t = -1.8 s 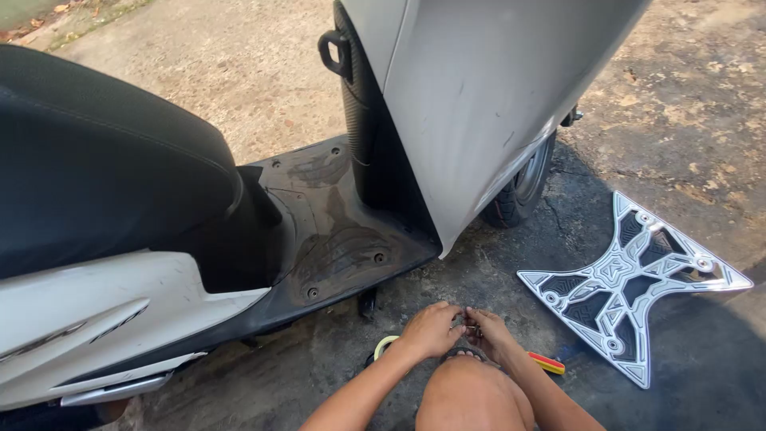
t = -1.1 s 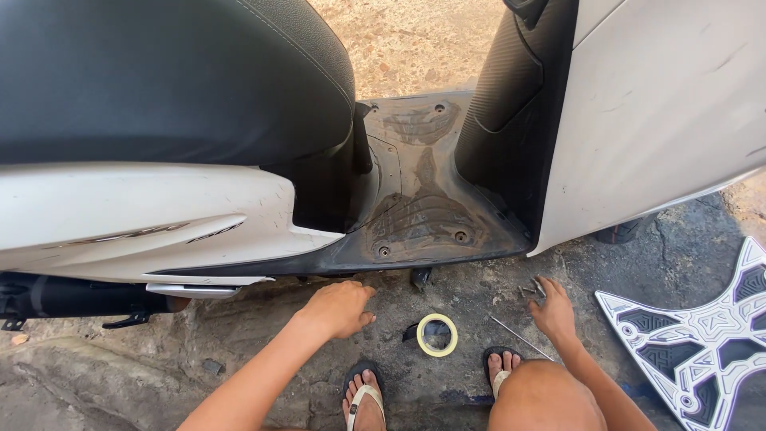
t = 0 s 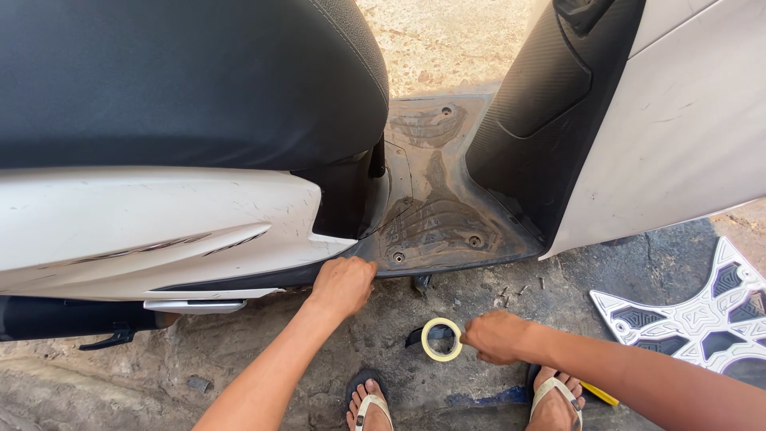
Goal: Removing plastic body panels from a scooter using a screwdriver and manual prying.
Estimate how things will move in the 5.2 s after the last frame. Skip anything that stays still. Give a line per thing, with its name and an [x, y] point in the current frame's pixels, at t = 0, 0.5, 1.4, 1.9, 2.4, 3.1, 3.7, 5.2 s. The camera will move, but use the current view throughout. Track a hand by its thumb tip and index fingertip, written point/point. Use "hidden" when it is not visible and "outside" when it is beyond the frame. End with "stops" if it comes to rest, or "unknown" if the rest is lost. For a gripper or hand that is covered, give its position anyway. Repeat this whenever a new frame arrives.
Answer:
torn black plastic panel cover: [377, 158] [377, 158] [377, 158] [397, 125] [392, 85] [387, 83] [384, 87] [395, 138]
left hand: [365, 285]/[358, 280] [385, 278]/[368, 277] [376, 276]/[372, 271] [392, 258]/[376, 261] [382, 261]/[378, 260] stops
right hand: [481, 355]/[474, 341] [464, 270]/[460, 261] [410, 187]/[409, 169] [394, 134]/[393, 135] [400, 94]/[395, 93] [370, 128]/[377, 134] [371, 123]/[383, 135] [396, 179]/[379, 171]

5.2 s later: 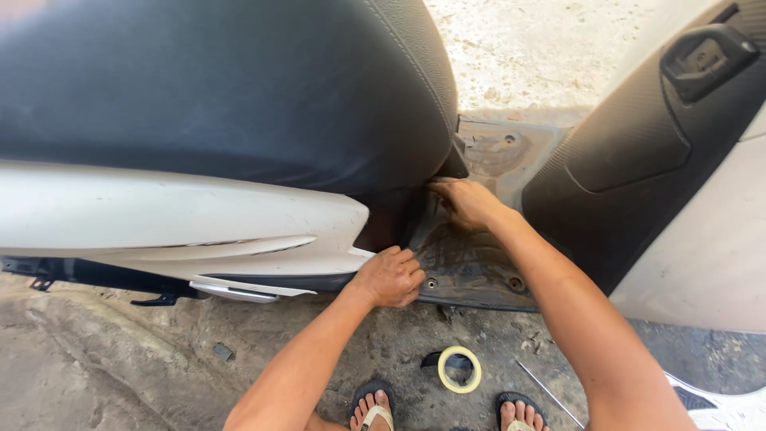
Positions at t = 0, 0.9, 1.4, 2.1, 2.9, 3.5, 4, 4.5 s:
yellow and red screwdriver: outside outside outside outside [613, 417] [518, 197] [482, 188] [480, 190]
curved black plastic strip: [427, 211] [457, 225] [451, 268] [494, 389] [519, 376] stops
left hand: [417, 286]/[410, 279] [416, 274]/[424, 259] [423, 254]/[432, 240] [402, 251]/[404, 256] [433, 308]/[440, 301] [413, 262]/[431, 225] [434, 244]/[459, 203] [431, 246]/[458, 206]
right hand: [446, 201]/[429, 189] [493, 218]/[498, 223] [478, 281]/[479, 286] [517, 359]/[522, 358] [524, 406]/[536, 394] [580, 119]/[535, 141] [526, 135]/[491, 158] [525, 136]/[489, 157]

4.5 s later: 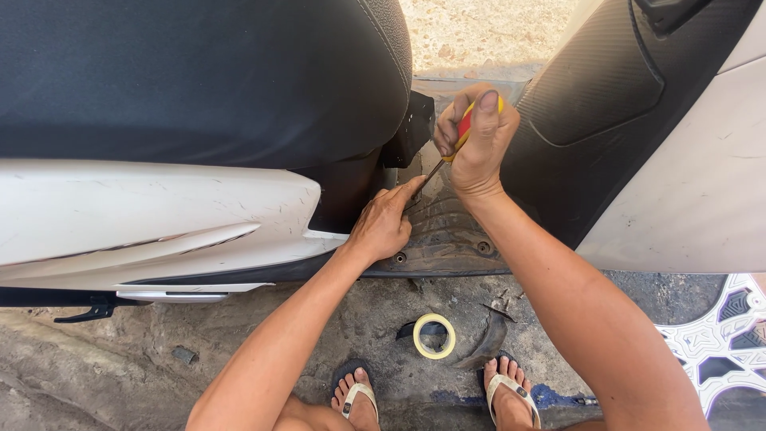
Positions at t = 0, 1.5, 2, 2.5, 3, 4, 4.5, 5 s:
yellow and red screwdriver: [448, 158] [426, 156] [439, 141] [428, 146] [428, 147] [444, 123] [475, 90] [515, 66]
left hand: [398, 222]/[423, 176] [418, 179]/[418, 183] [420, 180]/[422, 177] [422, 181]/[430, 182] [418, 183]/[424, 188] [405, 203]/[410, 193] [415, 173]/[406, 169] [416, 175]/[408, 170]
right hand: [495, 92]/[454, 120] [413, 175]/[419, 155] [420, 162]/[428, 143] [416, 169]/[419, 148] [410, 160]/[415, 149] [431, 142]/[426, 124] [455, 91]/[466, 76] [496, 49]/[497, 43]

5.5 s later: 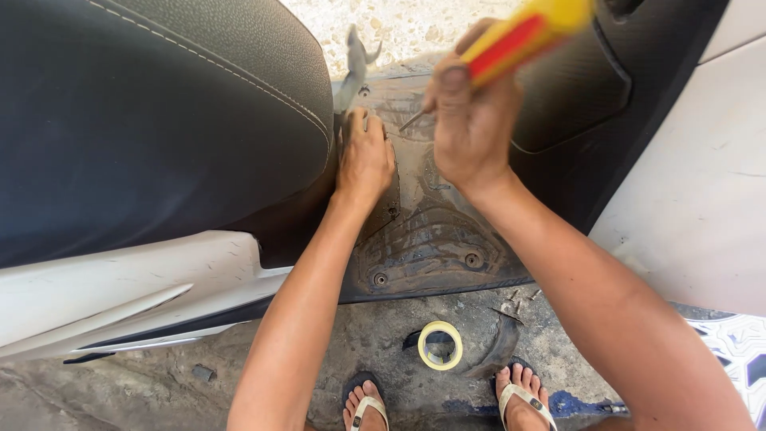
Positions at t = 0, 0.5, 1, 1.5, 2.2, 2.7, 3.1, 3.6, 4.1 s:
yellow and red screwdriver: [476, 69] [416, 87] [390, 79] [362, 41] [367, 93] [351, 48] [335, 51] [333, 40] [358, 57]
torn black plastic panel cover: [353, 78] [344, 128] [355, 121] [355, 121] [355, 121] [343, 92] [346, 120] [345, 121] [345, 127]
left hand: [386, 142]/[377, 126] [381, 169]/[379, 170] [389, 200]/[388, 202] [400, 231]/[394, 228] [386, 171]/[391, 175] [381, 128]/[372, 103] [378, 124]/[373, 106] [370, 118]/[376, 108] [382, 145]/[367, 114]
right hand: [461, 72]/[453, 45] [400, 82]/[402, 62] [362, 78]/[390, 34] [337, 14]/outside outside [308, 51]/outside [294, 62]/[315, 37] [320, 37]/[319, 11] [324, 29]/[311, 5]

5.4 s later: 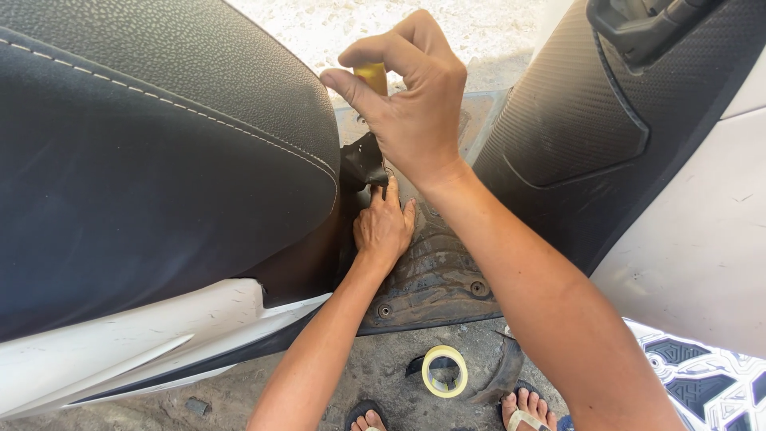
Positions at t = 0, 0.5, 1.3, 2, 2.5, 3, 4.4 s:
yellow and red screwdriver: [372, 86] [358, 102] [354, 76] [367, 96] [351, 92] [367, 89] [413, 137]
right hand: [322, 74]/[345, 74] [327, 69]/[329, 48] [332, 65]/[330, 42] [326, 76]/[342, 62] [331, 73]/[333, 49] [351, 70]/[345, 49] [412, 60]/[406, 25]

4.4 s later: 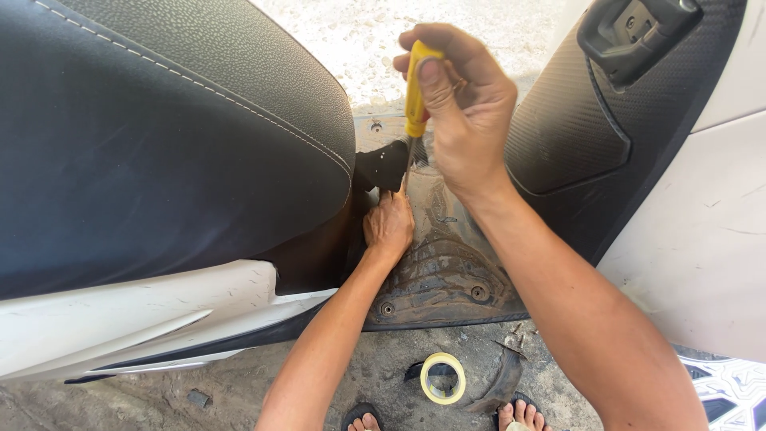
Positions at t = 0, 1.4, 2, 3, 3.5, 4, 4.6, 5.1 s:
yellow and red screwdriver: [415, 123] hidden outside stops
torn black plastic panel cover: [382, 166] hidden [393, 189] [393, 189] [386, 183] [388, 184] [377, 189] [381, 185]
left hand: [405, 199]/[397, 188] [471, 282]/[473, 279] [495, 390]/[492, 374] [316, 349]/[298, 345] [347, 321]/[322, 328] [375, 330]/[365, 308] [412, 237]/[377, 218] [426, 208]/[394, 192]
right hand: [421, 70]/[417, 42] [445, 277]/[439, 272] [531, 388]/[530, 384] [428, 307]/[427, 286] [408, 221]/[403, 209] [394, 182]/[405, 155] [387, 210]/[390, 206] [404, 203]/[410, 201]

